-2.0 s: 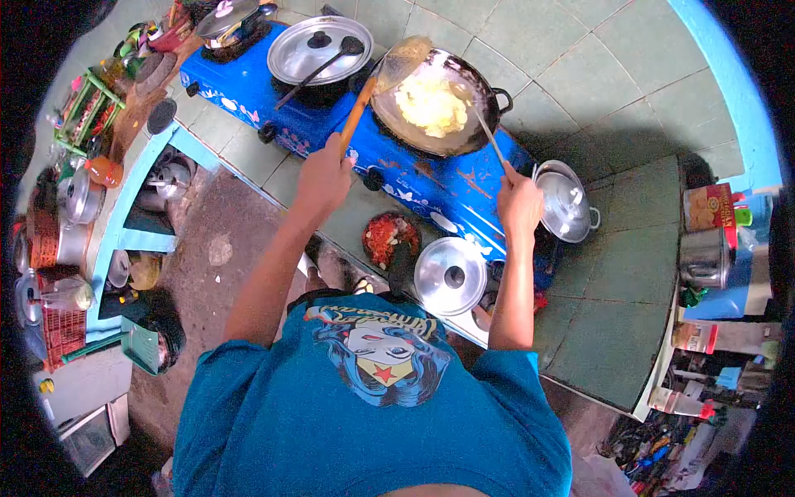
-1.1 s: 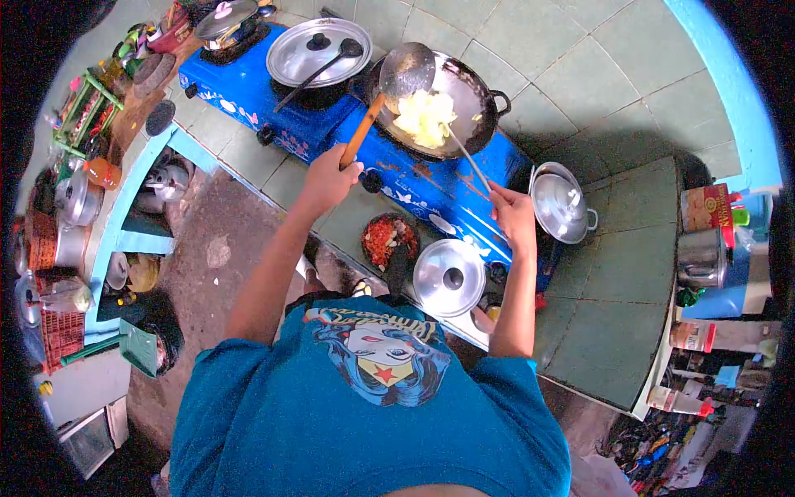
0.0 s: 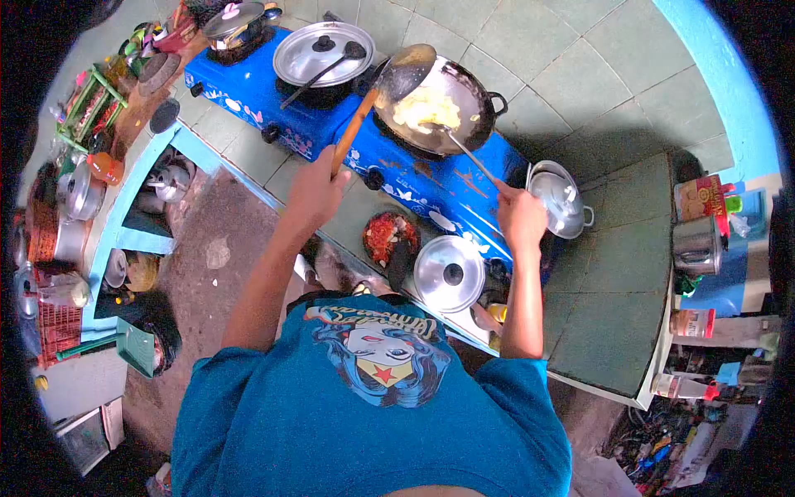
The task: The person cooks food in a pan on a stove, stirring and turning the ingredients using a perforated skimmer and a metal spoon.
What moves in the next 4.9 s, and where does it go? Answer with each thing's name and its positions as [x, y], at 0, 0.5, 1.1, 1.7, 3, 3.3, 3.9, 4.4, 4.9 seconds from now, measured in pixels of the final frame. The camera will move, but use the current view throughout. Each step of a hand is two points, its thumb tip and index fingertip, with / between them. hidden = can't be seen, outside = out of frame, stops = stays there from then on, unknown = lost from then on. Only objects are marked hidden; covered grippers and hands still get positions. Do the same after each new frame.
long metal spoon: [471, 157] [497, 133] [464, 156] [473, 157] [461, 146] [453, 149] [461, 139] stops
left hand: [346, 175]/[337, 154] [354, 154]/[342, 143] [363, 161]/[353, 162] [355, 169]/[346, 167] [343, 169]/[331, 161] [345, 163]/[332, 156] [358, 154]/[347, 139] [357, 148]/[346, 140] [354, 148]/[343, 141]
right hand: [505, 196]/[499, 183] [511, 165]/[510, 162] [485, 182]/[483, 176] [500, 194]/[500, 184] [499, 191]/[498, 176] [478, 188]/[479, 175] [483, 179]/[481, 166] [485, 181]/[487, 167] [481, 173]/[480, 161]

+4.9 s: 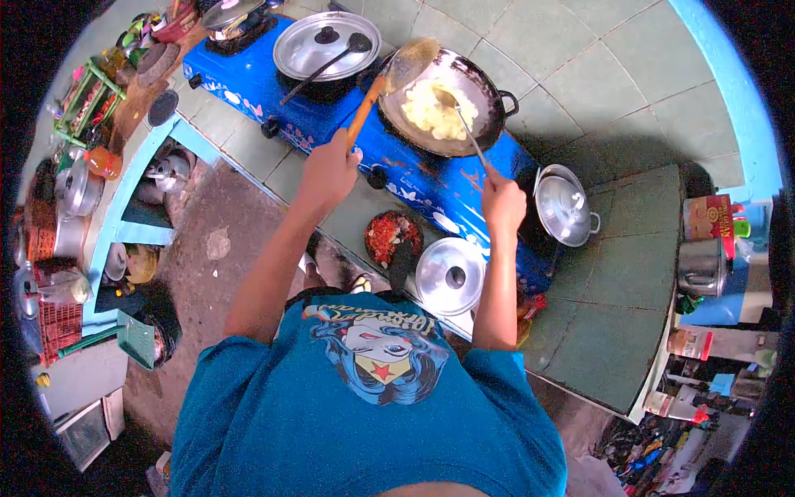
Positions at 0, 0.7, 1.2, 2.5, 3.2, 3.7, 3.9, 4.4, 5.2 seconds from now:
long metal spoon: [472, 138] [471, 139] [478, 149] [469, 148] [470, 144] [476, 146] [468, 156] [480, 154] [482, 153]
left hand: [357, 152]/[346, 144] [381, 135]/[369, 126] [363, 147]/[356, 145] [345, 167]/[333, 155] [359, 152]/[346, 142] [376, 142]/[362, 132] [377, 144]/[364, 140] [358, 156]/[348, 157] [348, 170]/[337, 156]
right hand: [490, 180]/[489, 167] [489, 163]/[491, 156] [501, 186]/[502, 177] [499, 195]/[497, 181] [490, 185]/[488, 171] [499, 171]/[497, 164] [482, 176]/[481, 171] [506, 197]/[507, 186] [505, 195]/[504, 181]

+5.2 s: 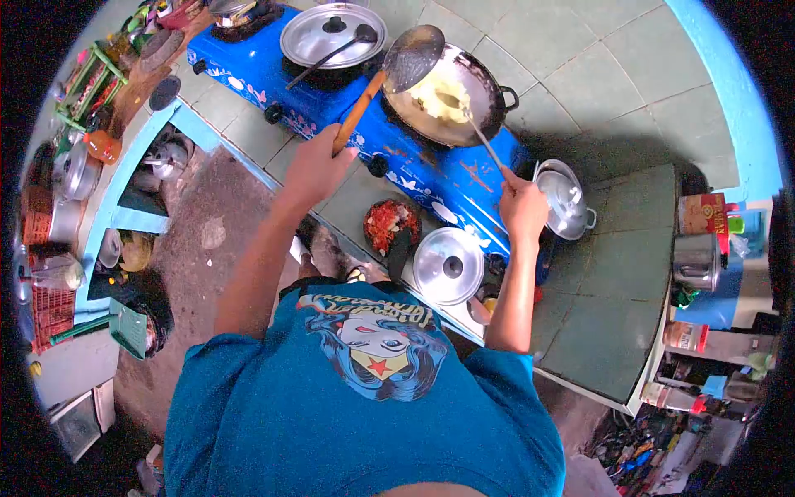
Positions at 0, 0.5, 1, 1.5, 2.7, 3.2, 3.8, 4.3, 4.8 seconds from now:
perforated skimmer with wooden handle: [385, 73] [402, 64] [413, 73] [399, 69] [386, 76] [382, 75] [381, 66] stops
long metal spoon: [484, 142] [471, 130] [492, 145] [486, 137] [483, 144] [475, 146] [472, 135] [470, 142] [461, 146]
left hand: [354, 150]/[343, 137] [370, 150]/[359, 135] [383, 165]/[371, 138] [373, 159]/[358, 133] [356, 152]/[346, 154] [354, 159]/[343, 150] [353, 152]/[341, 133] [355, 150]/[343, 131] [355, 150]/[344, 126]
right hand: [506, 183]/[505, 169] [491, 175]/[487, 160] [501, 181]/[504, 166] [495, 174]/[496, 167] [513, 188]/[512, 179] [511, 190]/[508, 175] [496, 181]/[496, 169] [498, 191]/[500, 177] [485, 191]/[487, 182]

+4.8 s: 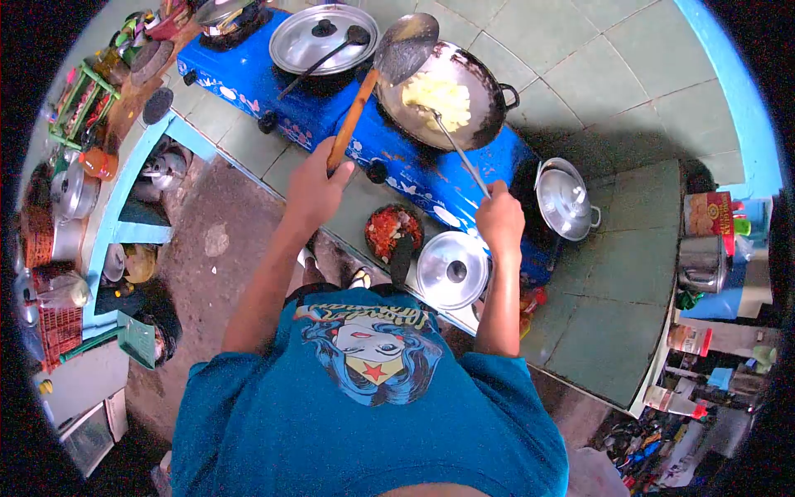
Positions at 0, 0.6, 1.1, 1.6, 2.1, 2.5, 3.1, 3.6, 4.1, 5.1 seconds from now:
perforated skimmer with wooden handle: [376, 70] [389, 65] [397, 73] [387, 72] [381, 72] [388, 72] [389, 75] [389, 88] [388, 88] [391, 76]
long metal spoon: [461, 153] [477, 146] [470, 136] [484, 137] [478, 133] [467, 132] [472, 142] [483, 151] [485, 156] [475, 146]
left hand: [350, 165]/[337, 140] [370, 156]/[359, 140] [372, 150]/[363, 128] [362, 152]/[352, 137] [357, 157]/[345, 135] [360, 154]/[350, 136] [373, 138]/[363, 132] [358, 165]/[350, 165] [349, 177]/[340, 155] [371, 144]/[359, 136]
right hand: [487, 199]/[489, 189] [499, 207]/[502, 187] [491, 175]/[488, 167] [499, 177]/[496, 170] [491, 169]/[488, 166] [484, 168]/[482, 165] [487, 160]/[481, 171] [513, 194]/[511, 185] [515, 194]/[514, 181] [489, 165]/[482, 174]

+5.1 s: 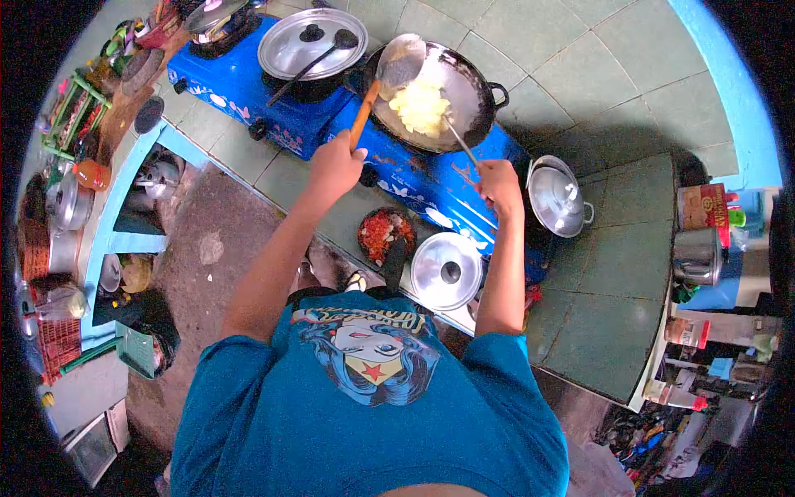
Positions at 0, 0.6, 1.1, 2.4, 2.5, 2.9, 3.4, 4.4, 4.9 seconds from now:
perforated skimmer with wooden handle: [379, 80] [376, 90] [370, 91] [364, 66] [366, 67] [371, 71] [371, 73] [365, 70] [357, 88]
long metal spoon: [465, 147] [475, 153] [478, 157] [458, 142] [452, 132] [460, 141] [455, 130] [450, 128] [467, 140]
left hand: [361, 149]/[348, 141] [343, 174]/[337, 170] [333, 181]/[325, 158] [338, 172]/[319, 145] [338, 171]/[322, 144] [342, 174]/[328, 148] [344, 177]/[333, 162] [338, 159]/[330, 156] [339, 179]/[330, 171]
right hand: [479, 165]/[473, 175] [504, 193]/[504, 182] [502, 192]/[503, 180] [477, 174]/[478, 169] [471, 170]/[471, 166] [487, 186]/[488, 174] [472, 168]/[473, 159] [466, 161]/[466, 156] [484, 183]/[488, 175]

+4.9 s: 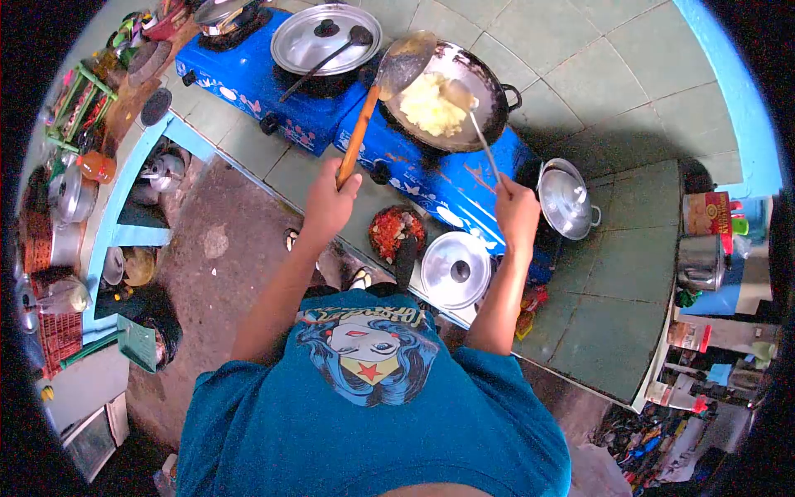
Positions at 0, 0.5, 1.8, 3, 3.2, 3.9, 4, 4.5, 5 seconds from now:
perforated skimmer with wooden handle: [376, 86] [381, 89] [388, 78] [385, 36] [389, 40] [380, 23] [381, 17] [413, 32] [424, 61]
long metal spoon: [483, 142] [477, 154] [470, 138] [459, 137] [454, 131] [464, 132] [477, 120] [448, 129] [436, 132]
left hand: [357, 176]/[347, 168] [362, 185]/[351, 178] [368, 180]/[354, 173] [345, 108]/[343, 110] [350, 106]/[346, 111] [341, 92]/[340, 94] [343, 86]/[341, 89] [332, 99]/[335, 96] [336, 118]/[340, 106]
right hand: [499, 185]/[503, 177] [495, 192]/[496, 180] [480, 171]/[481, 161] [450, 183]/[458, 175] [439, 177]/[446, 171] [450, 185]/[464, 170] [459, 177]/[468, 165] [430, 172]/[440, 168] [423, 171]/[430, 168]

